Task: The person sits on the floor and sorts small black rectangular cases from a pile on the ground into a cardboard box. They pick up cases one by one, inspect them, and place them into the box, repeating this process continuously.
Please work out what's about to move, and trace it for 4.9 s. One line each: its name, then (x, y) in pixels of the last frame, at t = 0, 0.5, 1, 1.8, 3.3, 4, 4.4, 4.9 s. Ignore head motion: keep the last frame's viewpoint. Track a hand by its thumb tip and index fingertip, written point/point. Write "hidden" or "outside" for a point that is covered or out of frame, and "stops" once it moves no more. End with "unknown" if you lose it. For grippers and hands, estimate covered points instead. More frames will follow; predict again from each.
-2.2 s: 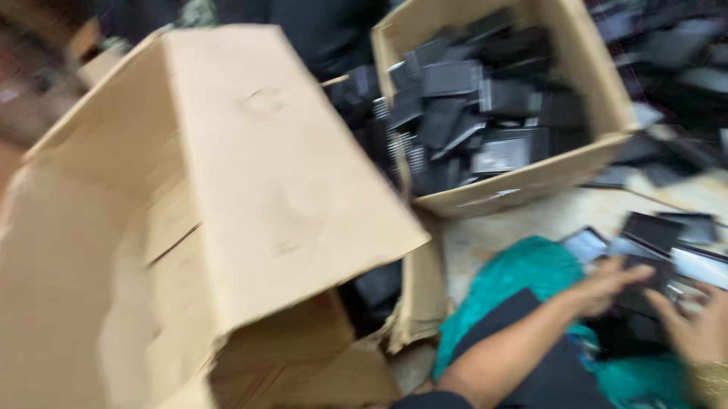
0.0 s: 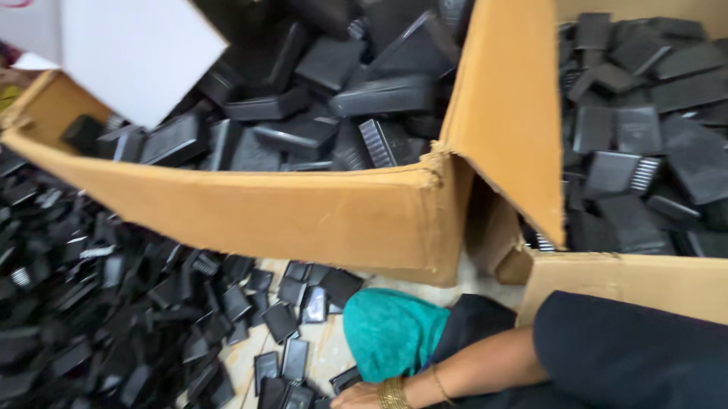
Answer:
right hand: outside outside/(315, 391) outside (311, 400)/(289, 405) (292, 371)/(289, 356) (321, 396)/(296, 376) (318, 404)/(291, 383) (317, 400)/(298, 378)

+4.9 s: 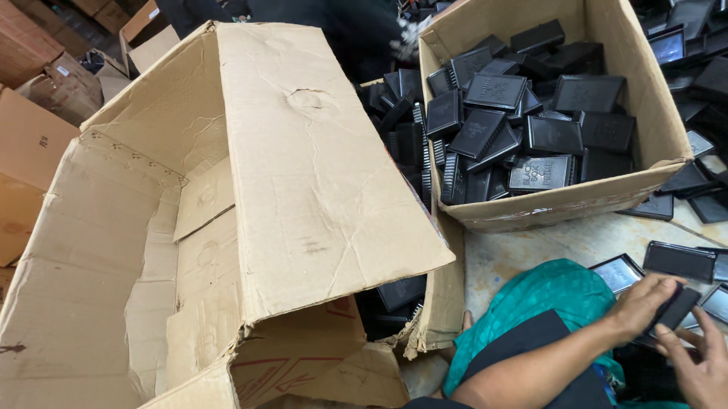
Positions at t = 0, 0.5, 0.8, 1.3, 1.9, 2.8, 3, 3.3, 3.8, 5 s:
black plastic case: (676, 310) (678, 311) (662, 336) (695, 336) (682, 208) hidden hidden hidden hidden hidden
black plastic case: hidden hidden hidden hidden hidden (709, 339) outside outside outside (677, 325)
left hand: (685, 273)/(693, 281) (670, 265)/(689, 279) (652, 265)/(648, 293) (711, 310)/(685, 321) (625, 193)/(627, 213) (698, 312)/(669, 291) (656, 278)/(655, 290) (560, 249)/(568, 248) (637, 287)/(639, 264) (667, 296)/(695, 292)
right hand: (655, 325)/(692, 309) (670, 330)/(699, 317) (656, 351)/(669, 334) (683, 337)/(694, 332) (704, 325)/(703, 319) (684, 322)/(710, 301) outside outside outside (684, 343)/(706, 340)

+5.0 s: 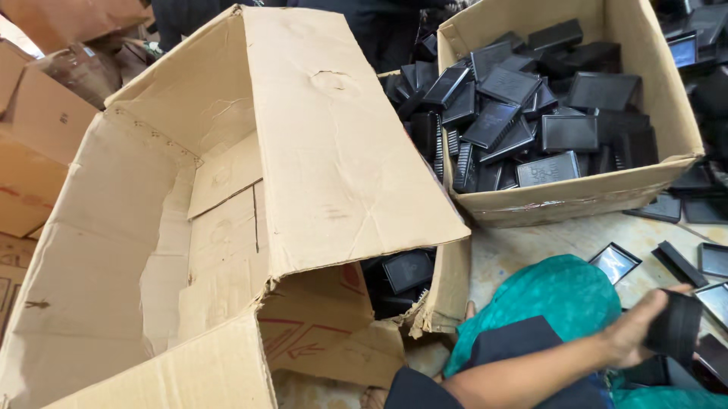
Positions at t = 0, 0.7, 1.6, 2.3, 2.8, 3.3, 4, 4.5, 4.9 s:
black plastic case: (676, 326) (707, 326) (683, 349) (667, 232) hidden hidden hidden hidden hidden
black plastic case: hidden hidden hidden hidden hidden hidden (610, 299) (609, 299) (663, 306)
left hand: (668, 296)/(696, 293) (705, 301)/(719, 308) (699, 314)/(674, 323) (646, 213)/(644, 229) (613, 254)/(614, 231) (596, 281)/(586, 260) (581, 256)/(625, 273) (611, 263)/(618, 270) (646, 291)/(658, 299)
right hand: (682, 346)/(704, 344) (674, 329)/(682, 329) (658, 364)/(690, 325) (636, 384)/(638, 339) (655, 340)/(668, 332) outside (698, 289)/outside (676, 294)/(687, 290) (630, 322)/(663, 328)

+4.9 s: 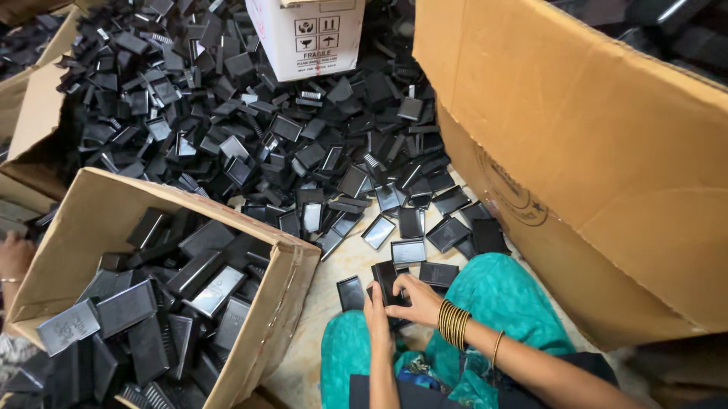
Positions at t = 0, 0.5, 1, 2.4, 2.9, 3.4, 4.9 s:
black plastic case: (387, 284) (394, 295) (401, 287) (423, 275) hidden hidden hidden
left hand: (373, 287)/(383, 281) (372, 289)/(385, 278) (416, 281)/(381, 254) (399, 273)/(400, 270) (412, 273)/(412, 273) (411, 274)/(414, 273) (115, 334)/(41, 390)
right hand: (389, 311)/(400, 293) (398, 318)/(395, 273) (404, 314)/(394, 272) (413, 282)/(416, 274) unknown

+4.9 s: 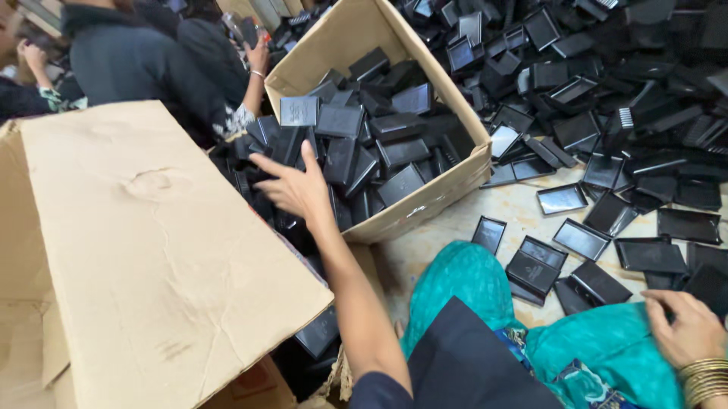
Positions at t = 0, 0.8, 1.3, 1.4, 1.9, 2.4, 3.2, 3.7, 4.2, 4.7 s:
black embossed plastic case: hidden hidden hidden hidden hidden hidden hidden (546, 263) (546, 263) (518, 253)
left hand: (318, 140)/(264, 147) (394, 68)/(387, 59) (383, 174)/(339, 161) (397, 149)/(355, 131) (396, 171)/(386, 148) (414, 270)/(395, 249) (338, 94)/(307, 91) (290, 144)/(278, 141) (543, 281)/(542, 270) (534, 254)/(503, 230)
right hand: (646, 303)/(647, 298) (625, 295)/(627, 290) (627, 294)/(629, 294) (627, 293)/(629, 293) (631, 298)/(632, 297) (633, 297)/(634, 296) (626, 301)/(628, 296) (598, 273)/(613, 245) (569, 280)/(586, 275) (544, 277)/(538, 269)

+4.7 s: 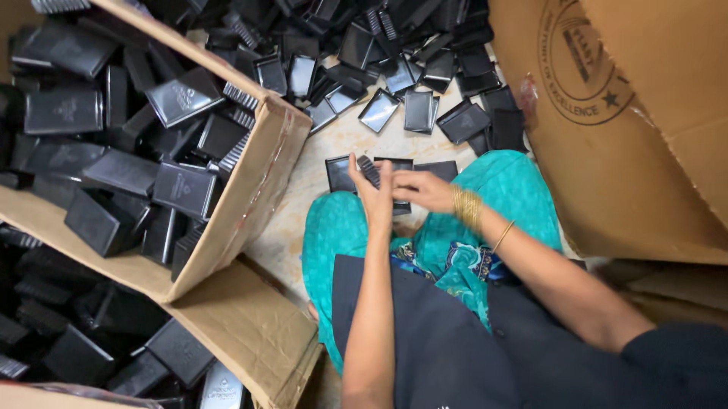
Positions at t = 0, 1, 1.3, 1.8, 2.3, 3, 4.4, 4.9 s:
black embossed plastic case: (369, 172) (382, 175) (383, 172) (383, 173) (400, 197) (187, 198) stops
left hand: (380, 165)/(347, 157) (349, 166)/(365, 151) (351, 165)/(369, 149) (356, 165)/(375, 149) (357, 170)/(374, 178) (318, 188)/(339, 174) (343, 184)/(351, 184) (350, 172)/(354, 168)
right hand: (397, 180)/(390, 176) (396, 177)/(400, 161) (392, 189)/(400, 156) (386, 198)/(392, 157) (401, 214)/(404, 189) (304, 154)/(296, 143) (381, 68)/(373, 61) (425, 164)/(406, 159)

